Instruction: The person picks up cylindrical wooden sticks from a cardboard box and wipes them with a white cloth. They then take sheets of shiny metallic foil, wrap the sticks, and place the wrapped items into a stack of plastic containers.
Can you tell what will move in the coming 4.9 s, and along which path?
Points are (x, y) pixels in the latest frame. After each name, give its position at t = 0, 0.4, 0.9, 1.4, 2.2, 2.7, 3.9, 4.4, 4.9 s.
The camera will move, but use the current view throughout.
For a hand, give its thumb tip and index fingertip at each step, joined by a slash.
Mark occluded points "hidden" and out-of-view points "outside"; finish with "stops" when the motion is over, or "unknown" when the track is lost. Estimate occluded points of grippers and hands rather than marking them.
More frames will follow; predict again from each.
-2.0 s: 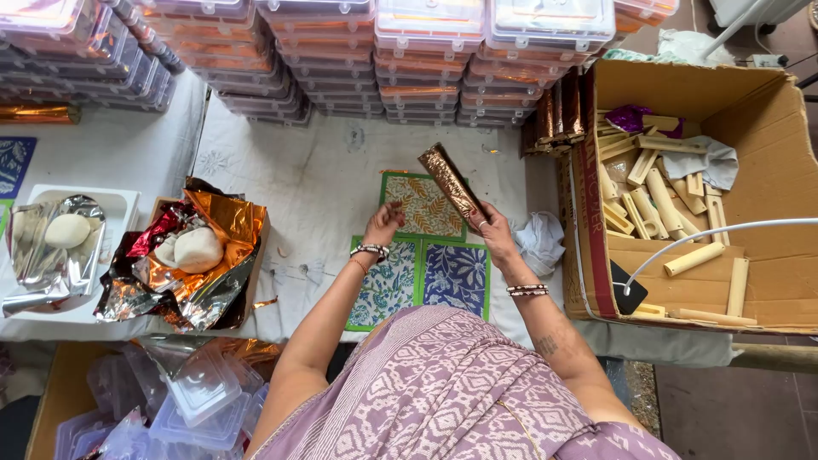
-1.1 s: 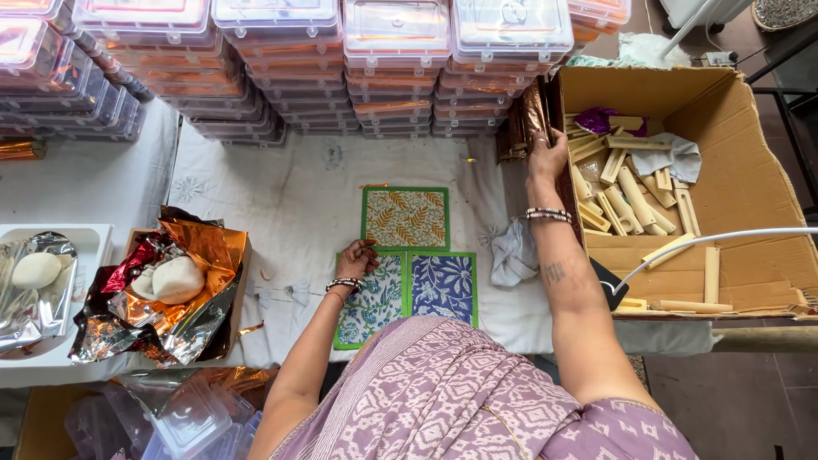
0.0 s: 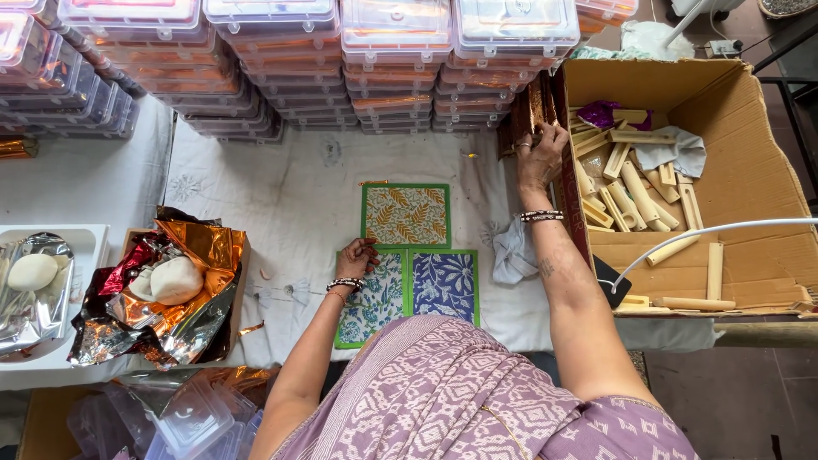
pale wooden stick: (638, 192) (638, 192) (638, 192) (638, 192) (638, 192) (638, 192) (638, 192) (628, 178) (613, 177)
left hand: (368, 252)/(375, 241) (366, 254)/(375, 241) (368, 249)/(375, 239) (366, 251)/(375, 239) (368, 253)/(378, 242) (369, 251)/(377, 242) (390, 274)/(383, 256) stops
right hand: (529, 134)/(543, 122) (539, 133)/(547, 122) (474, 258)/(477, 243) (473, 288)/(472, 269) (472, 283)/(471, 265) (485, 298)/(491, 278) (616, 202)/(627, 184) (606, 199)/(616, 190) (598, 197)/(610, 183)

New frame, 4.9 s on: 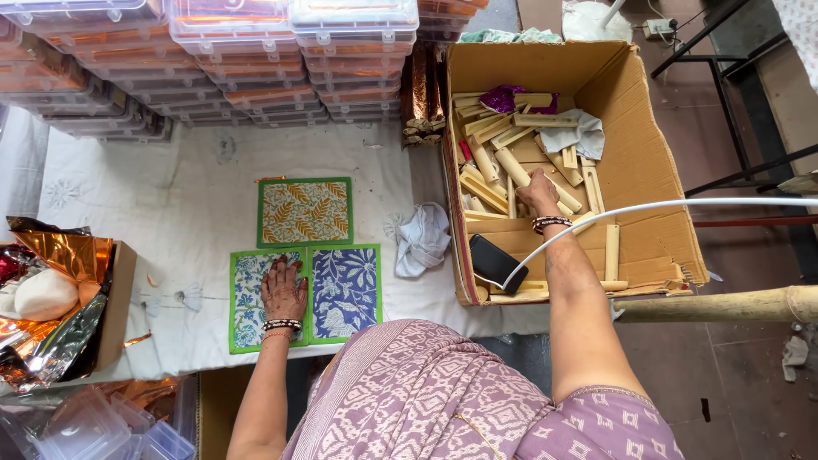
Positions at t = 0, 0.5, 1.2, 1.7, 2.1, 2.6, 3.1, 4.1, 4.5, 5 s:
pale wooden stick: (523, 192) (487, 164) (503, 169) (657, 298) (347, 313) (302, 244) (302, 245) (333, 228) (321, 257) (327, 255)
pale wooden stick: (516, 172) (480, 153) (495, 165) (550, 326) (295, 321) (191, 251) stops
white wiping cloth: (423, 239) (423, 239) (423, 239) (423, 239) (423, 239) (423, 239) (420, 236) (266, 247) (348, 212) (334, 222)
left hand: (304, 278)/(296, 260) (303, 279)/(295, 260) (304, 278)/(297, 259) (306, 280)/(305, 260) (297, 282)/(294, 259) (274, 273)/(260, 245) (293, 255)/(292, 228) (293, 233)/(327, 242) (300, 255)/(321, 268) (318, 253)/(327, 264)
right hand: (519, 191)/(532, 176) (484, 172)/(502, 158) (506, 185)/(510, 184) (621, 339)/(591, 305) (384, 336)/(374, 314) (342, 248)/(348, 221) (401, 254)/(405, 232) (281, 271)/(275, 254) (364, 202)/(369, 195) (353, 207)/(354, 205)

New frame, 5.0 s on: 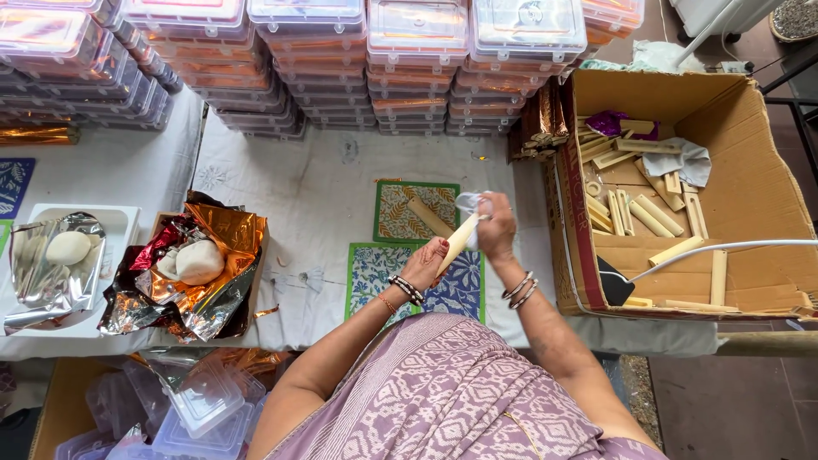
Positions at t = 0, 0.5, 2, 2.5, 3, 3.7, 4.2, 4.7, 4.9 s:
pale wooden stick: (456, 243) (429, 213) (456, 227) (456, 219) (399, 235) (395, 233) (395, 230) (393, 237) (393, 237)
pale wooden stick: (429, 218) (429, 218) (429, 218) (429, 218) (429, 218) (436, 216) (447, 246) (459, 256) (458, 230)
white wiping cloth: (473, 211) (446, 252) (492, 203) (449, 213) (442, 231) (452, 236) (474, 255) (489, 242) (485, 215)
left hand: (448, 241)/(447, 253) (433, 233)/(430, 223) (436, 233)/(448, 241) (443, 238)/(442, 237) (388, 244)/(390, 249) (402, 256)/(394, 240) (410, 259)/(401, 222) (444, 280)/(444, 280) (438, 245)/(443, 256)
right hand: (484, 201)/(481, 199) (435, 247)/(437, 228) (515, 182)/(498, 189) (466, 194)/(465, 193) (440, 237)/(445, 214) (456, 247)/(455, 223) (472, 261)/(466, 240) (476, 258)/(473, 236) (472, 213)/(488, 202)

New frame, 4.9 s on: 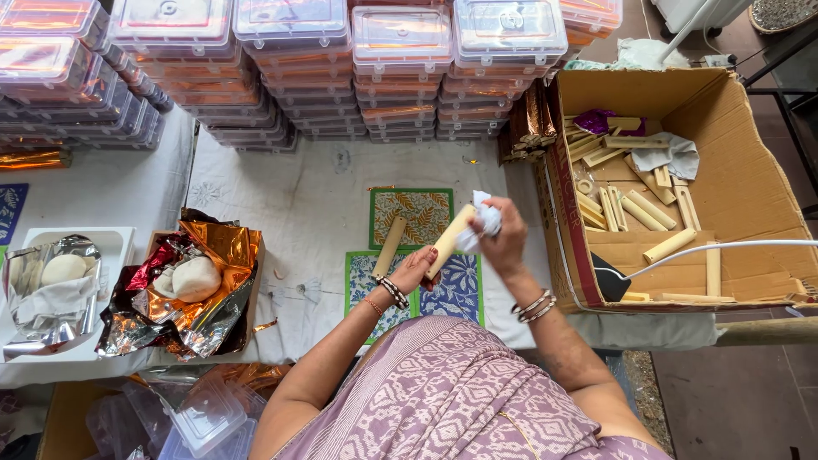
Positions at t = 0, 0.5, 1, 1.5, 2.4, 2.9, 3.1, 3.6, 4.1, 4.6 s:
pale wooden stick: (450, 240) (460, 246) (440, 234) (436, 271) (451, 244) (437, 231) (441, 239) (435, 270) (436, 248) (455, 218)
white wiping cloth: (481, 220) (489, 212) (454, 259) (468, 277) (471, 219) (447, 239) (460, 251) (461, 266) (445, 230) (493, 217)
left hand: (435, 250)/(441, 261) (443, 261)/(451, 260) (442, 271)/(438, 267) (433, 288)/(425, 272) (441, 243)/(443, 258) (444, 266)/(436, 249) (434, 257)/(419, 230) (444, 287)/(429, 277) (427, 241)/(434, 250) (426, 229)/(434, 228)
right hand: (467, 218)/(483, 206) (487, 200)/(485, 207) (441, 254)/(445, 234) (453, 286)/(447, 265) (473, 204)/(473, 207) (436, 243)/(443, 221) (445, 259)/(448, 232) (443, 270)/(444, 254) (445, 234)/(457, 218) (502, 185)/(496, 192)

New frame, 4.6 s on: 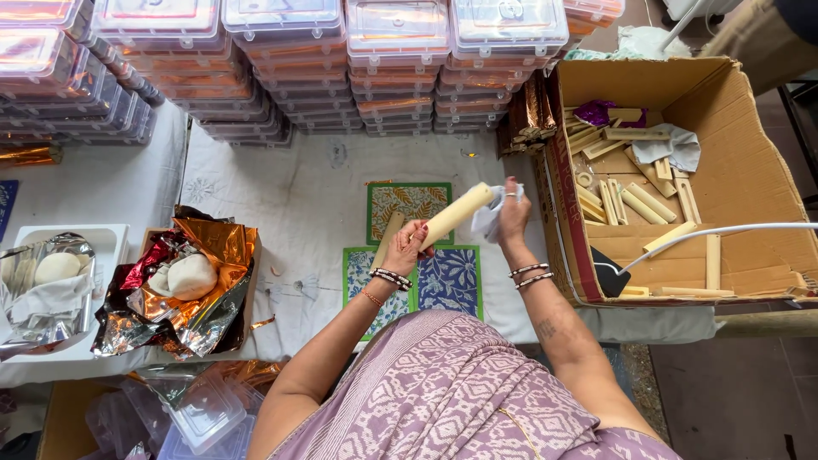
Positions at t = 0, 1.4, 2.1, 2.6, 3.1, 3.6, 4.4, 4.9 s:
pale wooden stick: (454, 216) (448, 218) (429, 202) (447, 255) (457, 231) (460, 247) (420, 224) (413, 252)
white wiping cloth: (492, 213) (457, 178) (448, 230) (469, 249) (509, 203) (471, 218) (428, 248) (452, 259)
left hand: (425, 226)/(432, 225) (440, 213)/(445, 227) (440, 228)/(418, 200) (452, 273)/(446, 250) (458, 261)/(449, 251) (464, 265)/(454, 247) (403, 252)/(397, 209) (400, 266)/(391, 251)
right hand: (501, 181)/(495, 188) (468, 164)/(468, 168) (441, 215)/(443, 203) (455, 249)/(455, 236) (519, 209)/(519, 190) (473, 213)/(475, 209) (422, 250)/(426, 225) (433, 266)/(436, 240)

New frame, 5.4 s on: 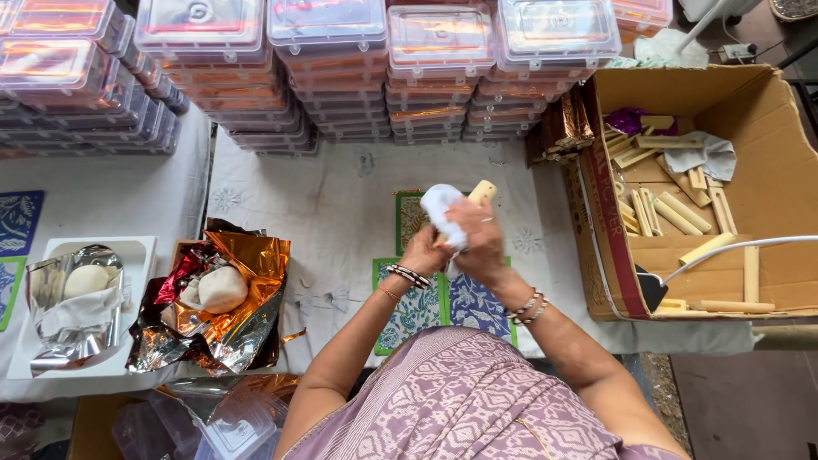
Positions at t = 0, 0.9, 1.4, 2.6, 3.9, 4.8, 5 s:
pale wooden stick: (423, 249) (423, 249) (423, 249) (421, 246) (427, 265) (425, 254) (430, 245)
pale wooden stick: (467, 211) (475, 235) (476, 232) (482, 247) (446, 253) (439, 247) (442, 238)
white wiping cloth: (445, 213) (480, 220) (449, 238) (489, 263) (572, 238) (553, 241) (553, 241)
left hand: (455, 245)/(450, 232) (471, 255)/(464, 243) (457, 273)/(454, 260) (423, 268)/(412, 247) (428, 253)/(425, 261) (424, 241)/(425, 244) (427, 232)/(425, 232)
right hand: (442, 230)/(461, 207) (487, 201)/(483, 196) (441, 252)/(444, 238) (489, 233)/(488, 233) (515, 230)/(534, 207) (468, 257)/(461, 261) (473, 250)/(467, 242)

